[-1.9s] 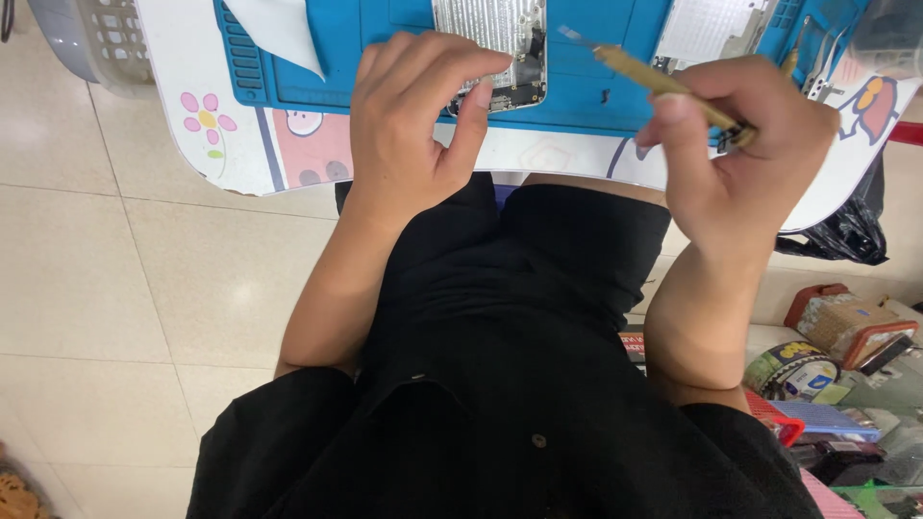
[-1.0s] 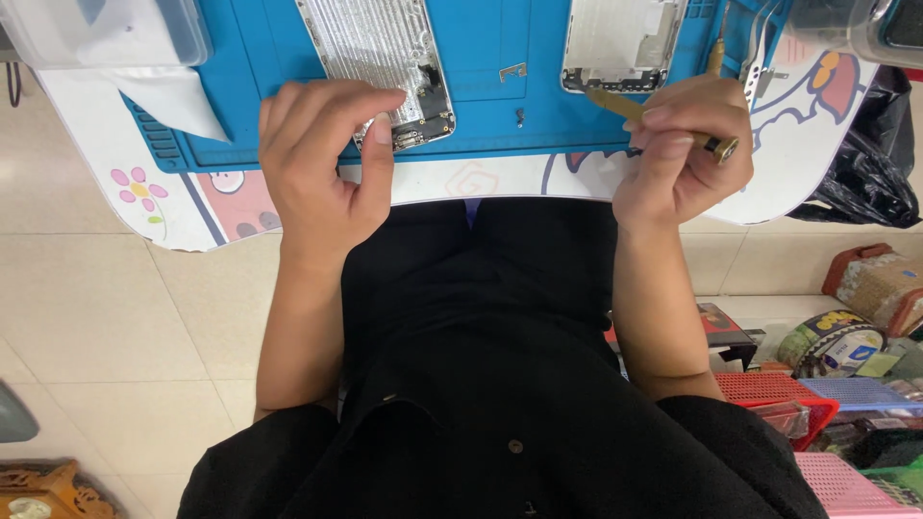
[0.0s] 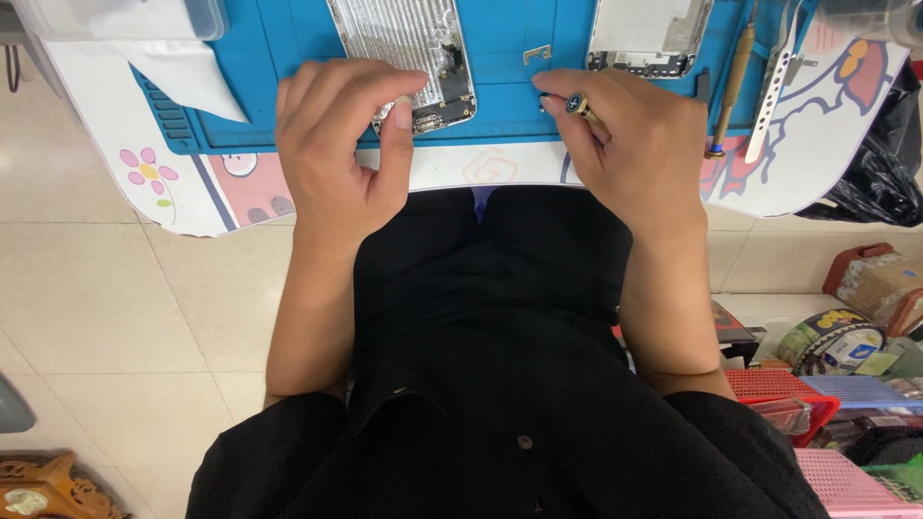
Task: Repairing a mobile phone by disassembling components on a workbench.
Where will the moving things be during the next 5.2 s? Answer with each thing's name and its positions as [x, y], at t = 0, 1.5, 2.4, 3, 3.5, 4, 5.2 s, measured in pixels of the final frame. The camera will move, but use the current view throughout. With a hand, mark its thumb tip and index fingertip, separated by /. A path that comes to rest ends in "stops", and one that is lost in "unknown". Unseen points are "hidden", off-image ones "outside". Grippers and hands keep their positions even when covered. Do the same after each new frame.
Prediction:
gold precision screwdriver: [588, 117] [597, 130] [557, 163] [528, 167] [531, 172] [472, 158] [428, 152]
tiny dark metal phone bracket: [544, 104] [546, 101] [494, 154] [458, 175] [452, 181] [408, 138] hidden
left hand: [406, 104]/[415, 87] [410, 105]/[418, 89] [471, 174]/[452, 149] [460, 184]/[444, 172] [454, 193]/[435, 178] [322, 175]/[345, 129] [341, 163]/[361, 130]
right hand: [546, 99]/[550, 87] [566, 99]/[575, 100] [513, 150]/[523, 143] [474, 162]/[471, 149] [469, 169]/[472, 160] [426, 142]/[429, 127] [412, 145]/[406, 135]

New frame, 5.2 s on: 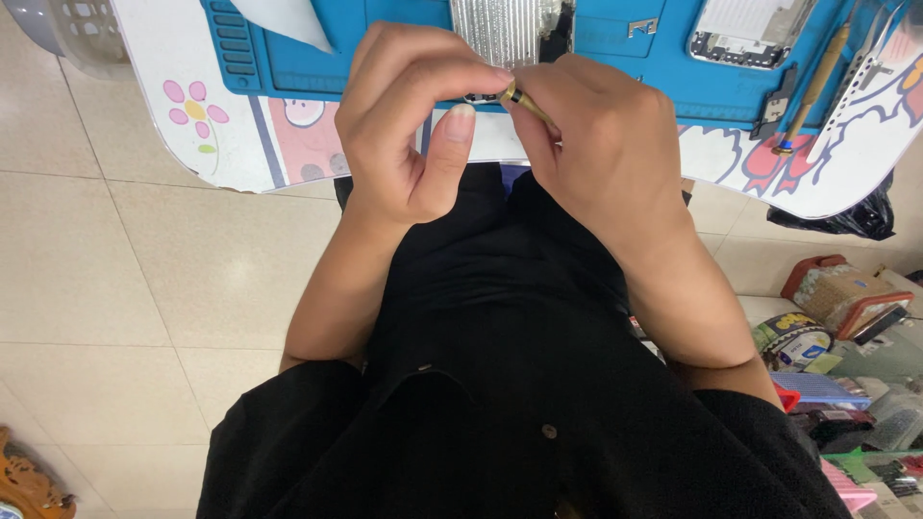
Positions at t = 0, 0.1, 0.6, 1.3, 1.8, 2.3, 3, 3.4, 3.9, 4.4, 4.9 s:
gold precision screwdriver: [538, 112] [537, 120] [564, 127] [747, 99] [769, 99] [756, 104] [736, 115] [731, 115] [742, 111] [563, 118] [555, 122]
left hand: [472, 110]/[493, 77] [473, 107]/[492, 79] [486, 115]/[501, 81] [486, 115]/[510, 80] [497, 120]/[507, 85] [495, 113]/[509, 80] [482, 109]/[503, 70] [489, 108]/[504, 73] [489, 117]/[499, 71] [492, 92]/[490, 54] [492, 93]/[492, 62]
right hand: [519, 103]/[520, 91] [529, 113]/[522, 92] [529, 118]/[531, 89] [732, 89]/[661, 71] [816, 74]/[719, 95] [807, 86]/[712, 101] [789, 99]/[694, 120] [779, 106]/[685, 124] [787, 101]/[688, 127] [522, 96]/[520, 72] [516, 94]/[507, 69]

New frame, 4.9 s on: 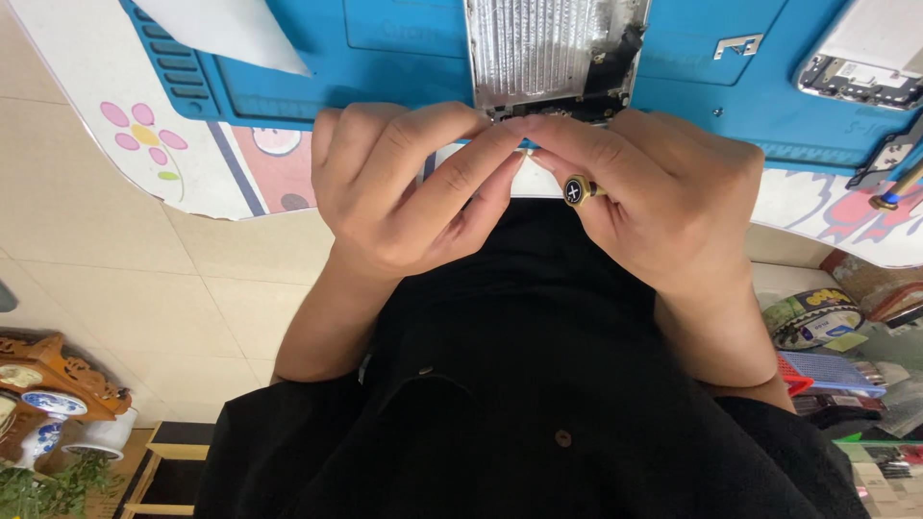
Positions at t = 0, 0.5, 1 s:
gold precision screwdriver: [594, 192] [615, 195] [592, 172]
right hand: [546, 145]/[537, 120] [537, 157]/[565, 121] [535, 137]/[554, 121]

